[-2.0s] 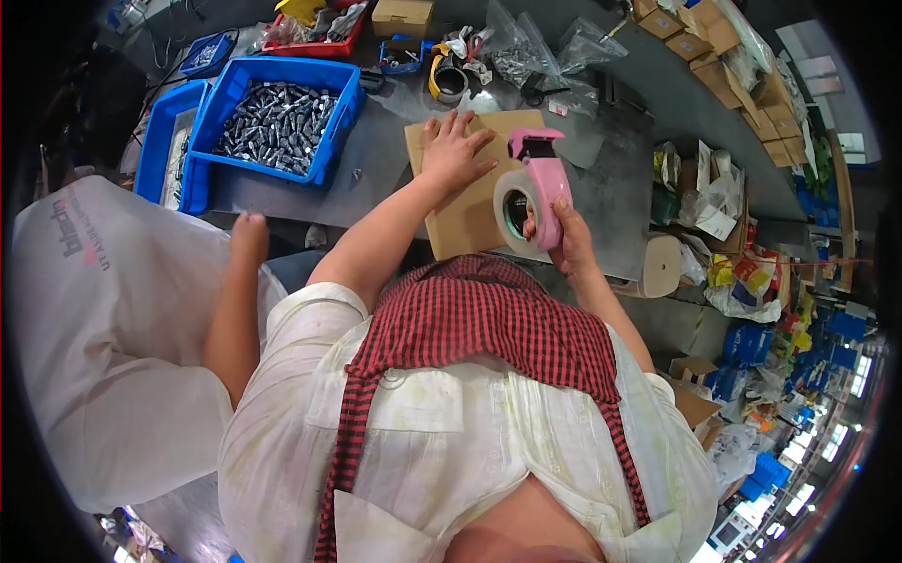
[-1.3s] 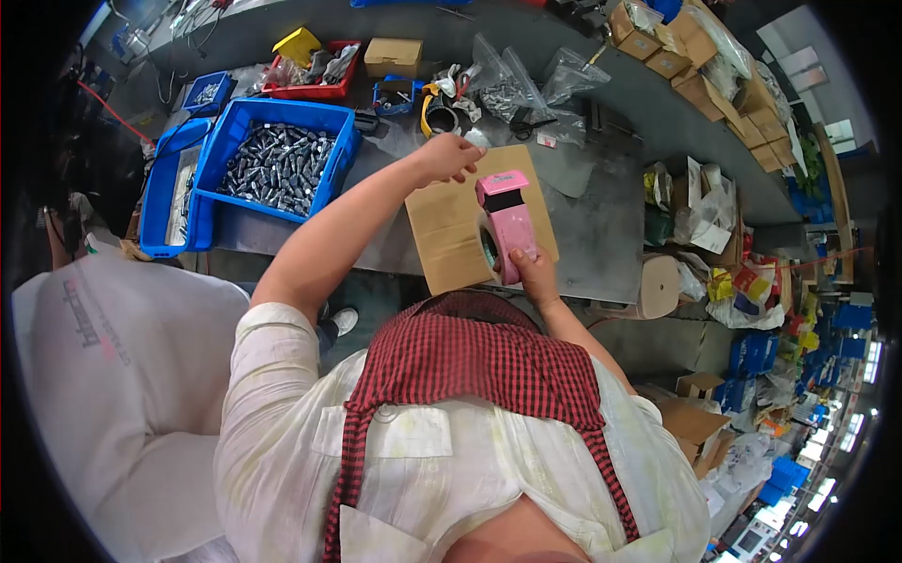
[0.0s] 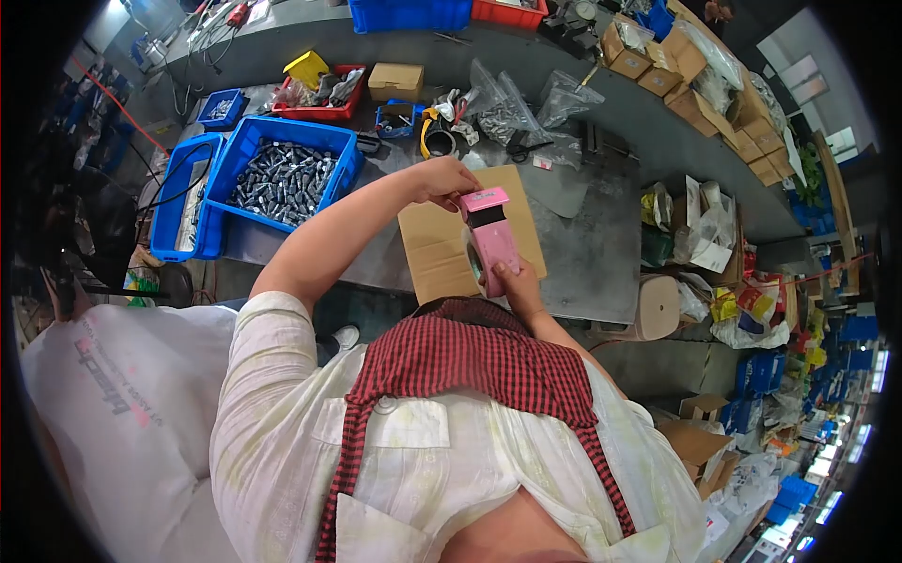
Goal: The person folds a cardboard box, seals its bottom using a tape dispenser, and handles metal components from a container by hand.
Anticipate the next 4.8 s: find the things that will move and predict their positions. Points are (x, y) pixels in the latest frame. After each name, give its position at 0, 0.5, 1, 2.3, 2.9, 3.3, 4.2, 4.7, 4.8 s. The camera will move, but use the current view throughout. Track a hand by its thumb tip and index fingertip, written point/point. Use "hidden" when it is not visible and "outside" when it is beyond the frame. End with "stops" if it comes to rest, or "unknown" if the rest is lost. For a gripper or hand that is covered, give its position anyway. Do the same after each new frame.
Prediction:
brown cardboard box: (465, 236) (465, 236) (465, 236) (465, 236) (464, 223) (463, 212) (473, 233) (482, 241) (481, 240)
pink tape dispenser: (490, 242) (491, 240) (489, 240) (486, 227) (480, 228) (479, 224) (496, 312) (497, 331) (497, 332)
left hand: (478, 188)/(480, 195) (480, 189)/(483, 199) (478, 193)/(477, 202) (464, 139)/(461, 146) (466, 178)/(460, 182) (455, 154)/(437, 154) (481, 180)/(454, 192) stops
right hand: (497, 261)/(489, 262) (497, 261)/(489, 260) (497, 262)/(489, 260) (491, 238)/(488, 249) (484, 238)/(485, 248) (483, 233)/(484, 243) (506, 325)/(503, 331) (504, 346)/(503, 352) (503, 346)/(503, 353)

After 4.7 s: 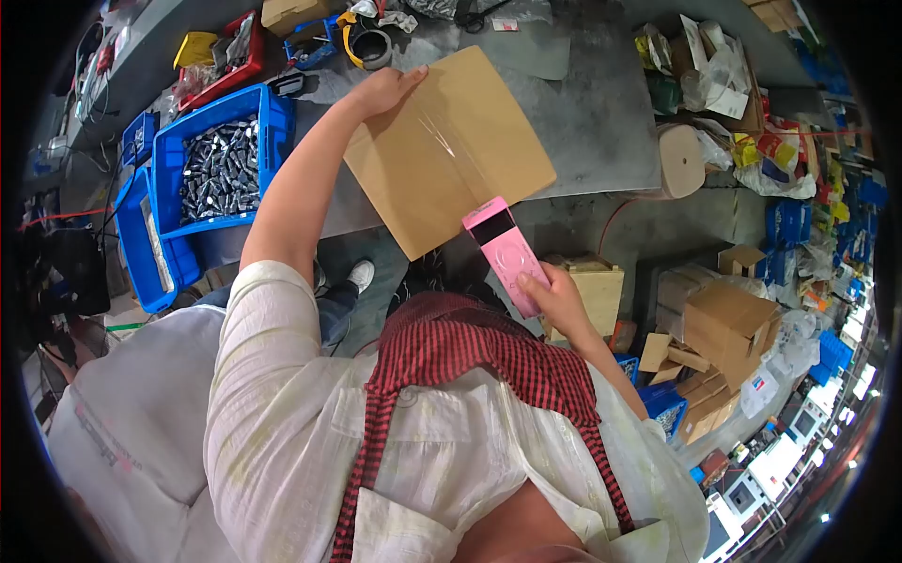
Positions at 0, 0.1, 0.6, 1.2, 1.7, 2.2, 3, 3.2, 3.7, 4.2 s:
brown cardboard box: (451, 152) (450, 151) (450, 149) (437, 123) (458, 124) (470, 139) (462, 146) (468, 150) (466, 125) (464, 126)
pink tape dispenser: (507, 256) (507, 257) (506, 258) (503, 244) (502, 234) (511, 244) (507, 234) (495, 230) (593, 149) (569, 141)
left hand: (426, 71)/(400, 90) (426, 70)/(399, 90) (426, 73)/(401, 93) (481, 127)/(453, 66) (439, 48)/(413, 65) (427, 43)/(406, 61) (420, 40)/(399, 56) (426, 42)/(405, 60) (423, 40)/(402, 62) (405, 44)/(393, 62)
right hand: (520, 277)/(522, 278) (519, 276)/(522, 278) (518, 276)/(519, 280) (515, 264)/(515, 260) (515, 256)/(516, 247) (524, 263)/(524, 254) (502, 220)/(513, 237) (493, 219)/(496, 236) (574, 164)/(590, 162) (471, 201)/(461, 205)

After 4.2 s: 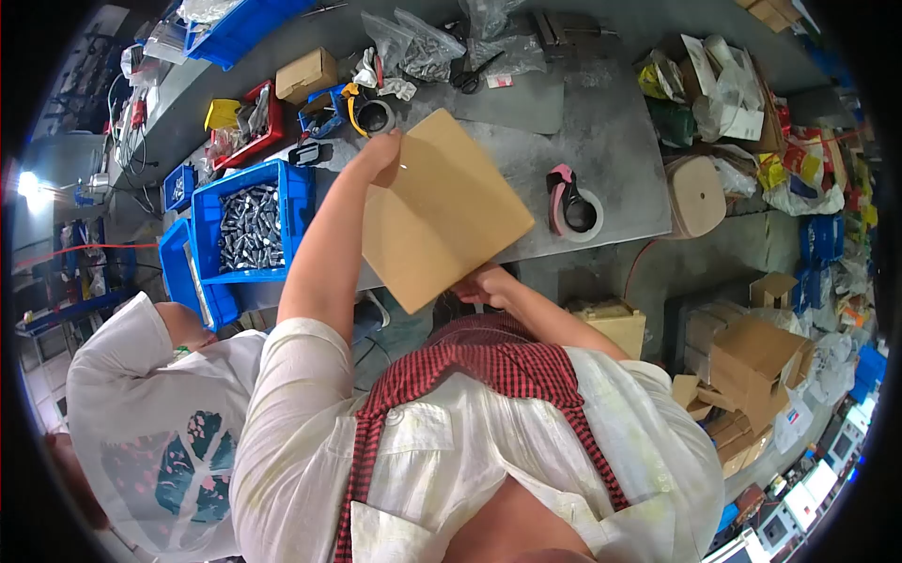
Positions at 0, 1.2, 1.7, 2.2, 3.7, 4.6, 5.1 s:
brown cardboard box: (441, 211) (419, 253) (433, 249) (463, 244) (451, 267) (455, 257) (457, 255)
left hand: (392, 126)/(387, 140) (348, 291)/(373, 277) (369, 281)/(365, 270) (348, 283)/(321, 276) (431, 265)/(407, 260) (441, 260)/(416, 248) (440, 255)/(420, 250)
right hand: (461, 272)/(454, 275) (456, 170)/(453, 185) (421, 259)/(426, 250) (441, 243)/(443, 244) (432, 250)/(424, 245) (433, 245)/(426, 225) (435, 248)/(433, 228)

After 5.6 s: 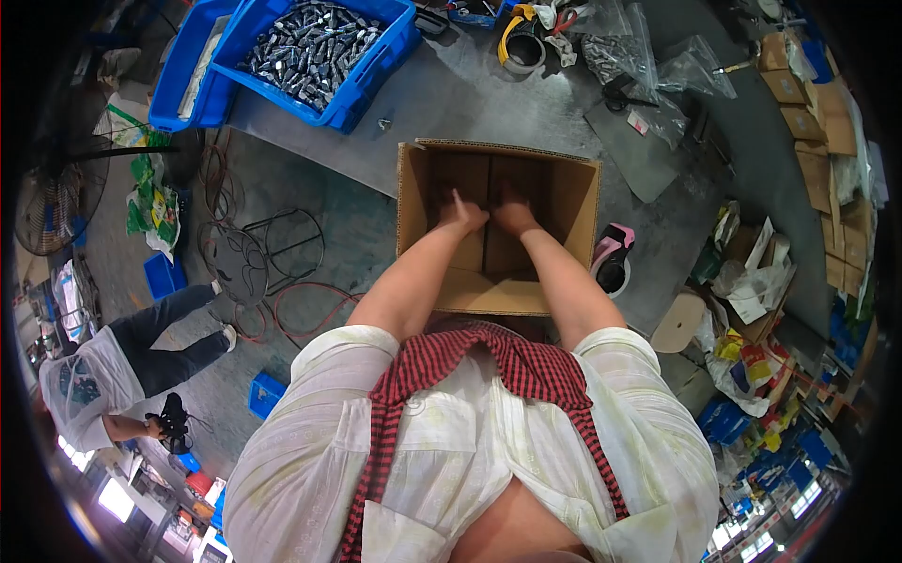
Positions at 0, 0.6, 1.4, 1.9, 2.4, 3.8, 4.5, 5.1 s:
left hand: (485, 215)/(473, 212) (483, 217)/(461, 196) (483, 218)/(454, 185) (485, 225)/(457, 195) (477, 217)/(455, 192) (475, 219)/(453, 185) (475, 209)/(458, 187) (403, 245)/(357, 192)
right hand: (489, 201)/(497, 183) (486, 202)/(498, 181) (485, 206)/(496, 187) (491, 208)/(500, 186) (491, 202)/(499, 186) (488, 240)/(490, 243) (484, 235)/(483, 230) (484, 258)/(486, 243)

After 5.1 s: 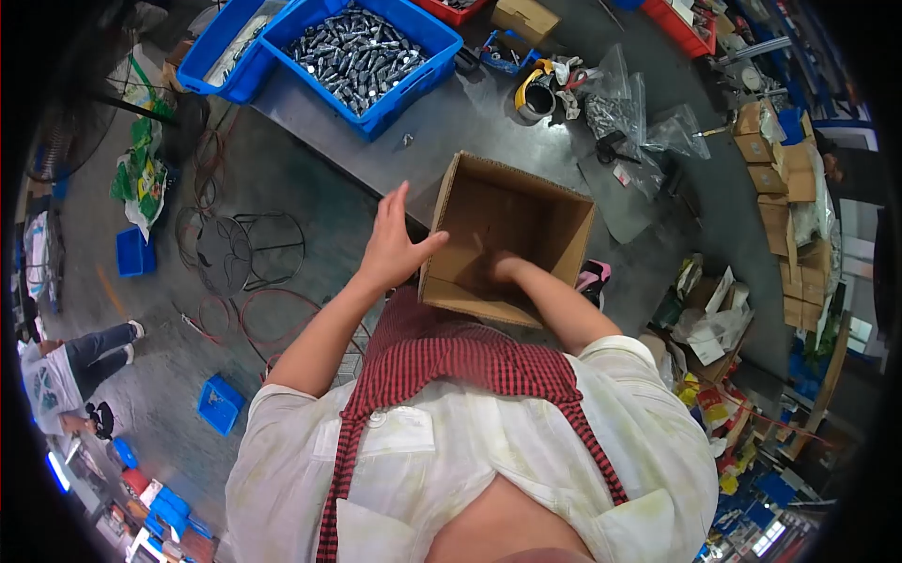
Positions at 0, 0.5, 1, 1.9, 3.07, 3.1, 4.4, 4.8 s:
brown cardboard box: (505, 239) (508, 230) (536, 185) (522, 203) (532, 183) (532, 183) (511, 198) (498, 204)
left hand: (436, 236)/(405, 182) (440, 260)/(428, 226) (496, 266)/(479, 229) (453, 181)/(442, 154) (448, 170)/(453, 146) (448, 170)/(452, 146) (464, 175)/(466, 159) (464, 176)/(464, 157)
right hand: (479, 276)/(481, 264) (607, 272)/(627, 262) (546, 265)/(538, 261) (558, 262)/(557, 258) (566, 235)/(572, 239) (567, 236)/(574, 240) (578, 157)/(585, 139) (497, 220)/(492, 218)

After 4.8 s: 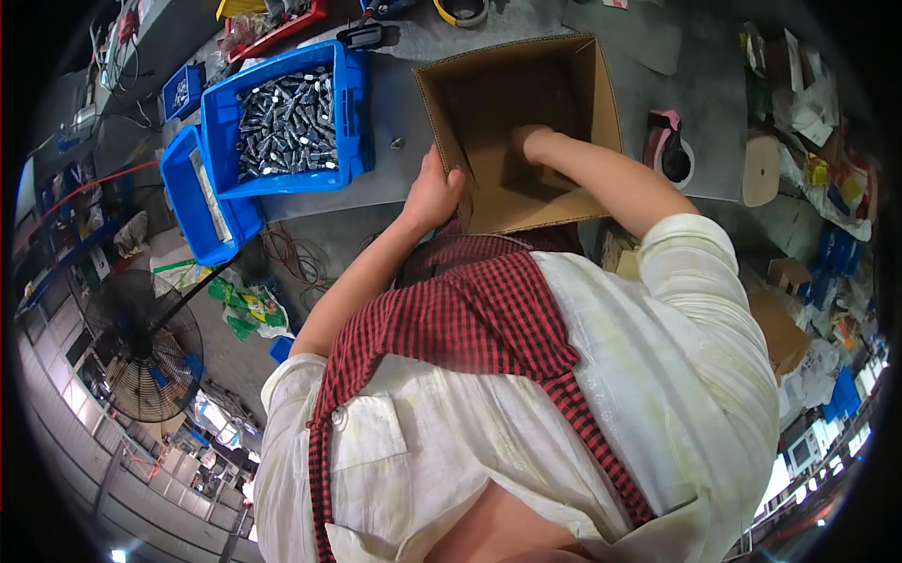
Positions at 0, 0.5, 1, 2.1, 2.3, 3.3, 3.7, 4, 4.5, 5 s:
brown cardboard box: (519, 134) (534, 141) (533, 137) (505, 76) (504, 83) (504, 83) (504, 83) (512, 88) stops
small metal bolt: (397, 144) (397, 144) (397, 144) (397, 144) (393, 148) (363, 179) (510, 100) (461, 119) (470, 154) (467, 156)
left hand: (457, 170)/(444, 145) (455, 167)/(434, 138) (455, 170)/(436, 138) (421, 124)/(397, 106) (394, 170)/(377, 152) (297, 244)/(300, 236) (369, 174)/(365, 139) (437, 144)/(423, 111) stops
right hand: (529, 152)/(525, 150) (500, 144)/(500, 143) (503, 147)/(504, 145) (486, 100)/(497, 89) (442, 117)/(445, 108) (353, 188)/(356, 175) (506, 104)/(508, 98) (475, 130)/(471, 121) (475, 157)/(472, 153) (471, 162)/(464, 154)

